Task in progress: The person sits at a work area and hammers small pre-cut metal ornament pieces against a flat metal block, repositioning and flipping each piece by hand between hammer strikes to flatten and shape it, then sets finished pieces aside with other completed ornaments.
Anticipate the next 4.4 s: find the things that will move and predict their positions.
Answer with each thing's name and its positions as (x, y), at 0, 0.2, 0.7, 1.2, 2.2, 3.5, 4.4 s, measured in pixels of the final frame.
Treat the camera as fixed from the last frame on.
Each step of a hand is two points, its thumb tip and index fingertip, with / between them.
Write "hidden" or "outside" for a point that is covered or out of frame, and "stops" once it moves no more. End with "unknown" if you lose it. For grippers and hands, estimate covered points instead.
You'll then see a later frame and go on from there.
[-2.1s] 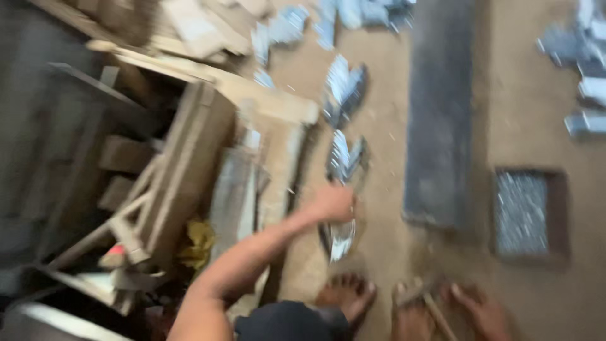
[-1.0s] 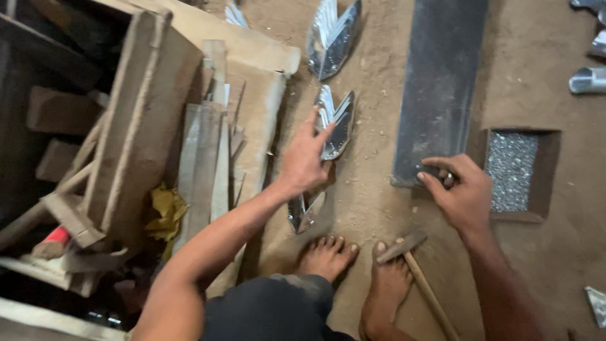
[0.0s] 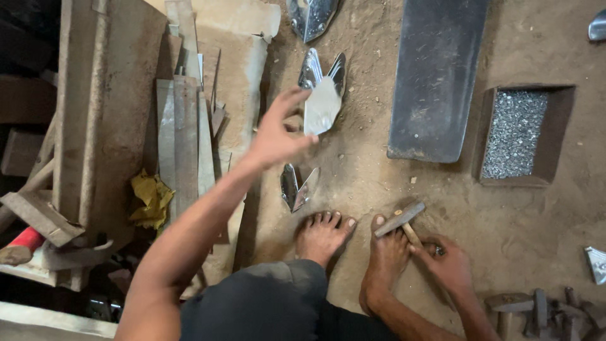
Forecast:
wooden-handled hammer: (415, 239) (404, 238) (419, 204) (401, 171) (402, 171) (353, 231) (362, 169)
folded V-shaped metal ornament: (321, 107) (334, 90) (392, 108) (399, 112) (376, 109) (325, 101) (317, 112)
left hand: (313, 141)/(309, 91) (309, 124)/(328, 83) (377, 115)/(378, 95) (377, 119)/(390, 88) (361, 106)/(374, 81) (313, 100)/(314, 105) (307, 109)/(304, 116)
right hand: (414, 250)/(425, 242) (407, 252)/(421, 246) (423, 248)/(430, 252) (419, 217)/(428, 223) (390, 199)/(398, 205) (364, 216)/(378, 206) (363, 218)/(372, 224)

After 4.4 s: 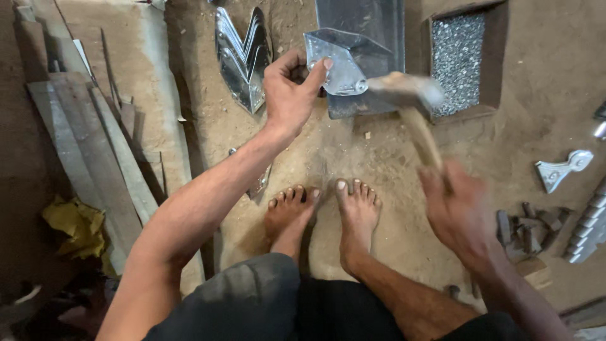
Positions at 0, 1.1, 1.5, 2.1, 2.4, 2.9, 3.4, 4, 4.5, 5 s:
wooden-handled hammer: (415, 118) (405, 187) (391, 207) (391, 207) (377, 206) (402, 161) (395, 153) (431, 190) (398, 199) (485, 265)
folded V-shaped metal ornament: (343, 63) (359, 75) (377, 90) (349, 88) (339, 105) (327, 108) (328, 111) (327, 108) (329, 116) (322, 114)
left hand: (328, 63)/(322, 73) (341, 82)/(334, 57) (357, 86)/(328, 60) (328, 89)/(328, 94) (324, 105)/(323, 108) (317, 105)/(310, 105) (316, 108)/(312, 106) (319, 105)/(311, 112) (318, 111)/(309, 105) (311, 109)/(302, 104)
right hand: (421, 172)/(428, 177) (409, 212)/(423, 220) (428, 194)/(428, 190) (398, 167)/(399, 163) (385, 235)/(393, 232) (404, 202)/(408, 194) (399, 203)/(406, 202) (410, 220)/(417, 205) (396, 219)/(405, 217) (397, 219)/(399, 211)

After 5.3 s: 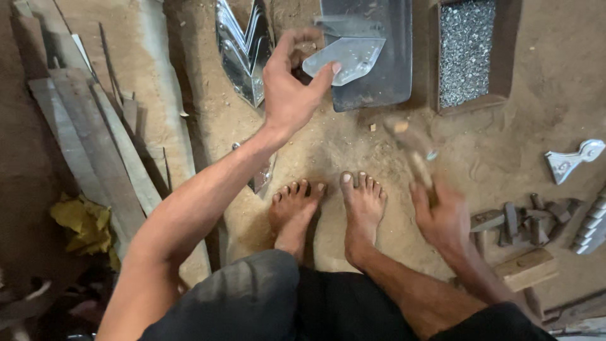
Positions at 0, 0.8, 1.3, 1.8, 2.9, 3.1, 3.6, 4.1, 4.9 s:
wooden-handled hammer: (417, 159) (403, 124) (421, 138) (409, 199) (409, 199) (409, 199) (405, 200) (451, 142) (415, 117)
folded V-shaped metal ornament: (347, 53) (328, 92) (332, 95) (269, 189) (307, 207) stops
folded V-shaped metal ornament: hidden hidden hidden (259, 86) (304, 73) (370, 44) (402, 67) (401, 71) (399, 66)
left hand: (331, 67)/(317, 44) (321, 58)/(307, 81) (326, 56)/(316, 70) (285, 163)/(268, 149) (284, 101)/(284, 50) (360, 43)/(351, 22) (377, 72)/(375, 56) (372, 81)/(379, 57) (364, 79)/(374, 55)
right hand: (414, 185)/(423, 188) (399, 157)/(409, 159) (410, 172)/(425, 178) (433, 194)/(425, 193) (419, 128)/(423, 120) (406, 91)/(405, 79) (406, 215)/(414, 212) (444, 186)/(447, 185) (427, 172)/(437, 178)

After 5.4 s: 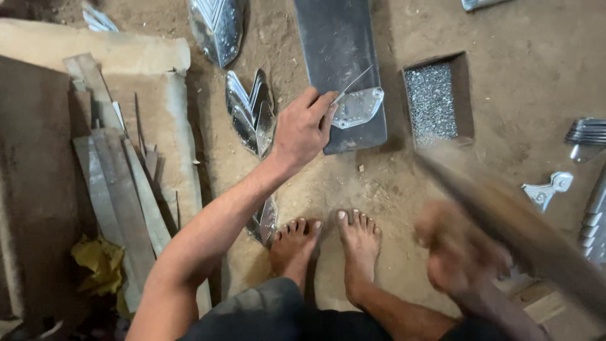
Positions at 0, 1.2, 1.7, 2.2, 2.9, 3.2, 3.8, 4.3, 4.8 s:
wooden-handled hammer: (502, 223) (386, 226) (386, 226) (386, 226) (406, 175) (418, 190) (425, 202) (404, 163) (389, 242)
folded V-shaped metal ornament: (357, 104) (324, 114) (316, 103) (332, 116) (330, 122) (334, 124) (335, 126) (336, 125) (348, 111)
left hand: (334, 107)/(336, 96) (313, 115)/(310, 124) (309, 110)/(310, 109) (325, 122)/(325, 119) (324, 126)/(322, 123) (326, 127)/(324, 125) (328, 129)/(325, 126) (329, 129)/(324, 127) (321, 119)/(317, 104)
right hand: (436, 221)/(421, 215) (376, 165)/(382, 161) (344, 140)/(351, 126) (390, 242)/(404, 227) (414, 217)/(422, 220) (415, 223)/(424, 219) (420, 224)/(433, 222) (396, 207)/(404, 202) (419, 243)/(414, 234)

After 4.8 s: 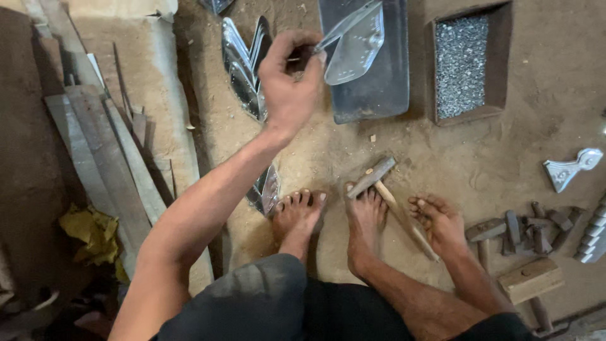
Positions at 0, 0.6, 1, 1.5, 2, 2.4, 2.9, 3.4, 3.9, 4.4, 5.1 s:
wooden-handled hammer: (391, 201) (391, 201) (385, 194) (417, 148) (416, 141) (391, 122) (530, 267) (385, 202) stops
folded V-shaped metal ornament: (355, 44) (330, 50) (333, 63) (329, 77) (325, 81) (325, 79) (321, 80) (290, 87) (240, 194) (225, 201) (225, 201)
folded V-shaped metal ornament: hidden hidden hidden hidden hidden hidden hidden hidden (245, 95) (241, 89) (348, 64)
left hand: (322, 54)/(318, 33) (313, 59)/(312, 67) (325, 73)/(326, 77) (326, 84)/(326, 84) (329, 86)/(323, 91) (325, 86)/(322, 88) (321, 84)/(316, 85) (322, 95)/(305, 70) (256, 151)/(241, 143) (239, 120)/(225, 70) (323, 72)/(316, 50)
right hand: (422, 203)/(417, 195) (356, 102)/(362, 90) (393, 214)/(404, 203) (426, 202)/(431, 200) (421, 178)/(426, 183) (408, 179)/(417, 183) (462, 219)/(455, 204) (394, 220)/(405, 220) (405, 173)/(407, 172) (347, 104)/(353, 96) (391, 226)/(402, 225)

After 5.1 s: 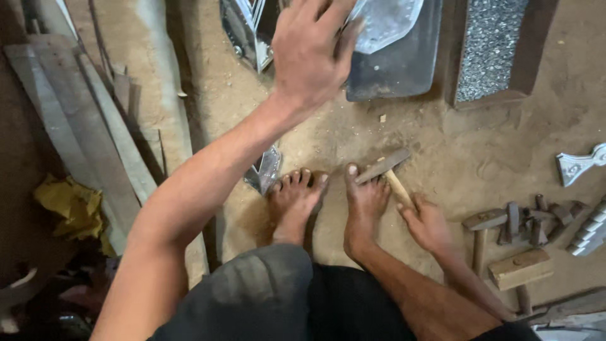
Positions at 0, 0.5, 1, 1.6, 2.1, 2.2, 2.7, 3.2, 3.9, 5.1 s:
wooden-handled hammer: (396, 185) (455, 123) (448, 132) (451, 154) (398, 95) (407, 137) (391, 187) (391, 187) (391, 187) (436, 112)
folded V-shaped metal ornament: (386, 21) (394, 37) (395, 40) (392, 36) (392, 33) (389, 36) (350, 35) (336, 26) (335, 32) (340, 33)
left hand: (358, 28)/outside (364, 42)/(361, 21) (364, 48)/(374, 17) (360, 42)/(369, 13) (361, 30)/(371, 5) (360, 30)/(369, 5) (337, 47)/(332, 47) (330, 31)/(330, 33) (326, 37)/(329, 32) (332, 38)/(332, 34)
right hand: (399, 205)/(410, 205) (444, 176)/(445, 178) (435, 169)/(443, 172) (448, 172)/(466, 169) (408, 151)/(417, 152) (403, 166)/(417, 174) (428, 182)/(423, 180) (406, 122)/(406, 114) (386, 193)/(407, 182) (430, 163)/(437, 156)

